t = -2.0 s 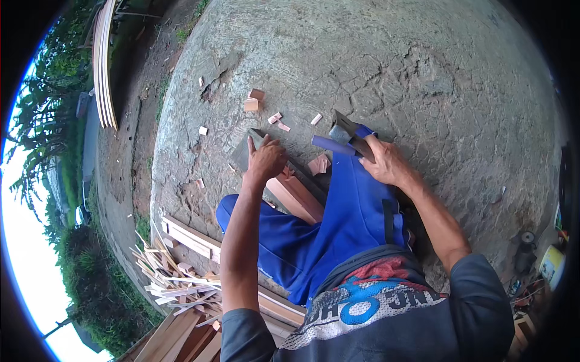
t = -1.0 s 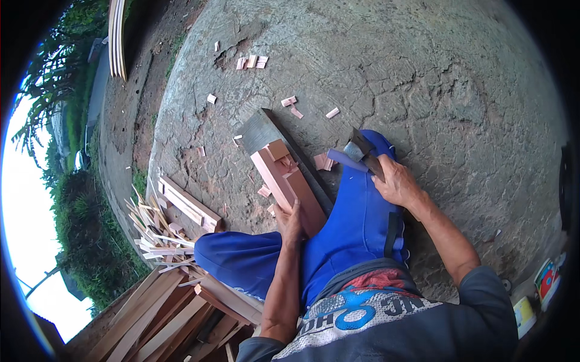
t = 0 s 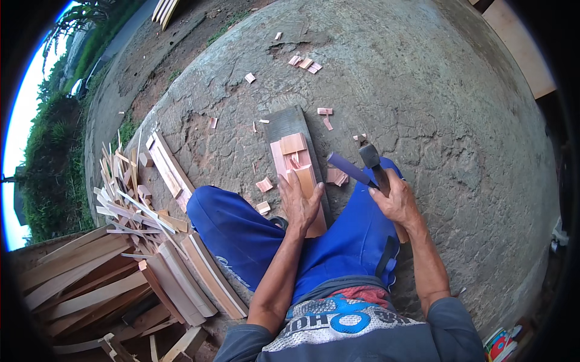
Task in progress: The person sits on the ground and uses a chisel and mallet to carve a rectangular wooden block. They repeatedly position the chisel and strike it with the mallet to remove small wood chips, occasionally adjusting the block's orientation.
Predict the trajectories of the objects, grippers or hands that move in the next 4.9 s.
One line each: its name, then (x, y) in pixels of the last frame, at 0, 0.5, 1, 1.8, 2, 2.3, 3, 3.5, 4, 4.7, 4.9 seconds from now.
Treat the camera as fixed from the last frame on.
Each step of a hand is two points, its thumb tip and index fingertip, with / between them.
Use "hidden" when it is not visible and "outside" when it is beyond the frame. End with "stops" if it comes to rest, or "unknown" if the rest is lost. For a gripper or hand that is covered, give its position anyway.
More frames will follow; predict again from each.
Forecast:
notched wooden block: (299, 181) (263, 198) stops
purple-handled chisel: (355, 173) (268, 203) (296, 202) (299, 196) (290, 180) (293, 180) (289, 200) (287, 198) (289, 197) (283, 203) (283, 201)
hatchet with wooden handle (mallet): (379, 175) (331, 183) (360, 198) (326, 256) (331, 217) (323, 233) (342, 233) (320, 239) (308, 269) (335, 248) (332, 244)
left hand: (322, 188)/(292, 170) (279, 200)/(263, 199) (309, 204)/(309, 199) (312, 197)/(307, 190) (320, 201)/(316, 192) (316, 195)/(310, 188) (302, 199)/(297, 198) (300, 202)/(295, 199) (302, 198)/(297, 196) (295, 202)/(291, 201) (294, 200)/(291, 199)
right hand: (372, 190)/(381, 179) (315, 201)/(321, 179) (344, 221)/(351, 193) (336, 254)/(320, 249) (343, 221)/(336, 216) (337, 231)/(331, 229) (353, 249)/(347, 236) (336, 249)/(322, 240) (318, 256)/(313, 255) (350, 254)/(338, 245) (347, 252)/(335, 242)

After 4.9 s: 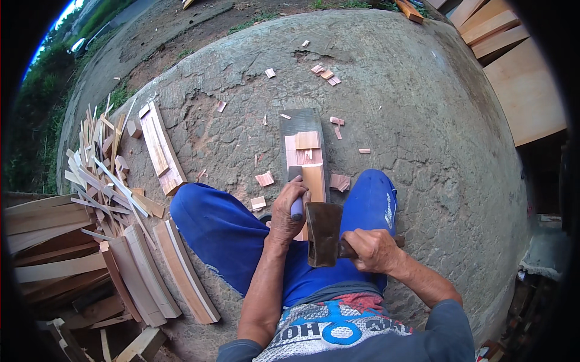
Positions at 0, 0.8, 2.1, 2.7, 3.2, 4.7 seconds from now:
purple-handled chisel: (296, 193) (275, 134) (309, 122) (280, 124) (302, 125) (293, 121)
hatchet with wooden handle (mallet): (343, 241) (362, 198) (395, 137) (360, 146) (369, 129) (465, 72)
left hand: (308, 194)/(306, 192) (292, 131)/(279, 115) (327, 111)/(315, 124) (296, 108)/(293, 124) (322, 116)/(308, 130) (311, 115)/(299, 128)
right hand: (356, 251)/(348, 239) (359, 220)/(365, 203) (387, 168)/(401, 128) (353, 164)/(360, 144) (363, 156)/(370, 125) (411, 87)/(428, 52)

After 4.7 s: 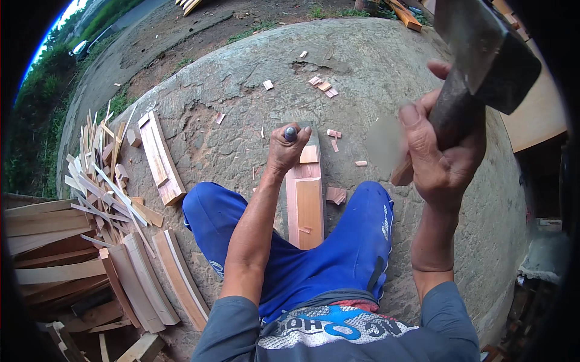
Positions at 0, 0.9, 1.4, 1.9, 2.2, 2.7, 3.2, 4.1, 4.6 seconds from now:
purple-handled chisel: (290, 136) (301, 141) (330, 152) (356, 163) (360, 170) (358, 167) (359, 167) (358, 164) (353, 165)
hatchet with wooden handle (mallet): (460, 95) (362, 168) (339, 152) (404, 201) (414, 211) (406, 206) (405, 205) (419, 187) (401, 184)
left hand: (308, 130)/(296, 143) (320, 131)/(314, 145) (329, 140)/(326, 133) (376, 167)/(372, 160) (387, 171)/(381, 167) (384, 167)/(379, 164) (384, 164)/(378, 162) (381, 163)/(376, 161) (374, 161)/(368, 160)
right hand: (403, 112)/(423, 73) (358, 185)/(363, 166) (354, 169)/(351, 154) (391, 208)/(395, 196) (404, 213)/(409, 204) (394, 209)/(399, 201) (394, 209)/(398, 200) (408, 192)/(415, 178) (391, 191)/(395, 179)

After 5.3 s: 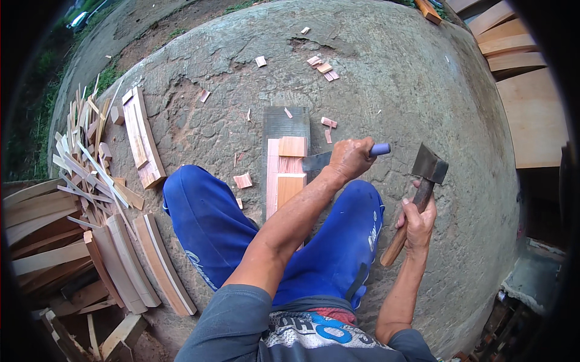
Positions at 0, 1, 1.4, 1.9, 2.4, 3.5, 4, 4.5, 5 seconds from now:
notched wooden block: (286, 183) (286, 183) (286, 183) (286, 183) (286, 183) (283, 195) (289, 189) (286, 180) (292, 189)
purple-handled chisel: (346, 157) (337, 158) (345, 164) (338, 162) (333, 161) (337, 131) (340, 130) (328, 128) (300, 129)
hatchet with wooden handle (mallet): (420, 194) (412, 187) (402, 191) (393, 194) (394, 189) (351, 161) (356, 160) (354, 160) (333, 158)
left hand: (373, 156)/(368, 153) (364, 158)/(357, 154) (371, 165)/(367, 160) (366, 162)/(360, 158) (361, 161)/(355, 158) (289, 186)/(272, 185) (300, 194)/(274, 186) (290, 171)/(262, 157) (254, 107)/(266, 103)
right hand: (405, 201)/(413, 183) (394, 192)/(400, 178) (387, 198)/(394, 182) (381, 202)/(388, 185) (379, 195)/(385, 182) (337, 164)/(338, 156) (341, 159)/(345, 153) (336, 163)/(345, 148) (319, 168)/(332, 151)

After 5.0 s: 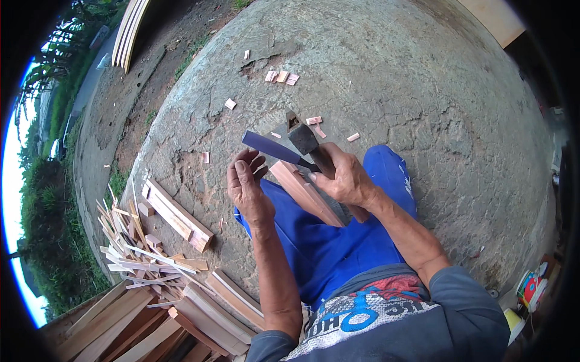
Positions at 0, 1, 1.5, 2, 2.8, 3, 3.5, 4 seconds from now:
purple-handled chisel: (283, 154) (285, 147) (290, 137) (290, 149) (278, 150) (283, 160) hidden hidden
hatchet with wooden handle (mallet): (321, 160) (348, 170) (354, 174) (355, 177) (344, 173) (329, 157) (297, 167) (299, 168)
left hand: (238, 163)/(246, 151) (307, 136)/(300, 154) (312, 131)/(300, 138) (314, 140)/(301, 157) (300, 142)/(292, 157) (306, 150)/(306, 155) (301, 161)/(296, 154) (292, 162)/(289, 156)
right hand: (314, 175)/(317, 155) (338, 184)/(340, 166) (341, 188)/(343, 171) (342, 190)/(344, 171) (339, 192)/(340, 167) (337, 184)/(336, 153) (324, 181)/(317, 160) (313, 184)/(313, 166)

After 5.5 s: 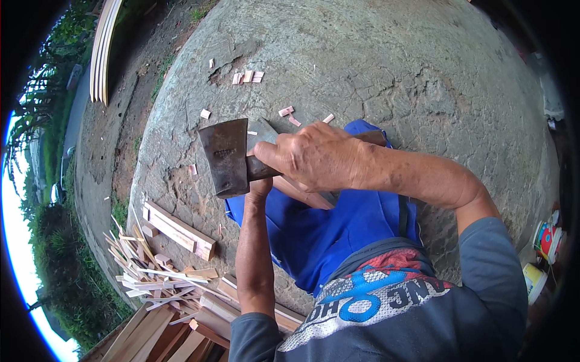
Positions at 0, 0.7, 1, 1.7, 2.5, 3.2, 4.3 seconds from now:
hatchet with wooden handle (mallet): (259, 161) (269, 174) (263, 149) (268, 162) (264, 165) (280, 166) (284, 130)
left hand: (271, 155)/(270, 154) (276, 164)/(270, 162) (259, 147)/(257, 141) (270, 160)/(266, 155) (271, 166)/(266, 159) (272, 164)/(267, 157) (238, 124)/(250, 124)
right hand: (283, 166)/(277, 152) (291, 171)/(280, 160) (288, 161)/(281, 143) (290, 165)/(281, 154) (283, 170)/(275, 160) (305, 169)/(296, 160) (297, 146)/(292, 126)

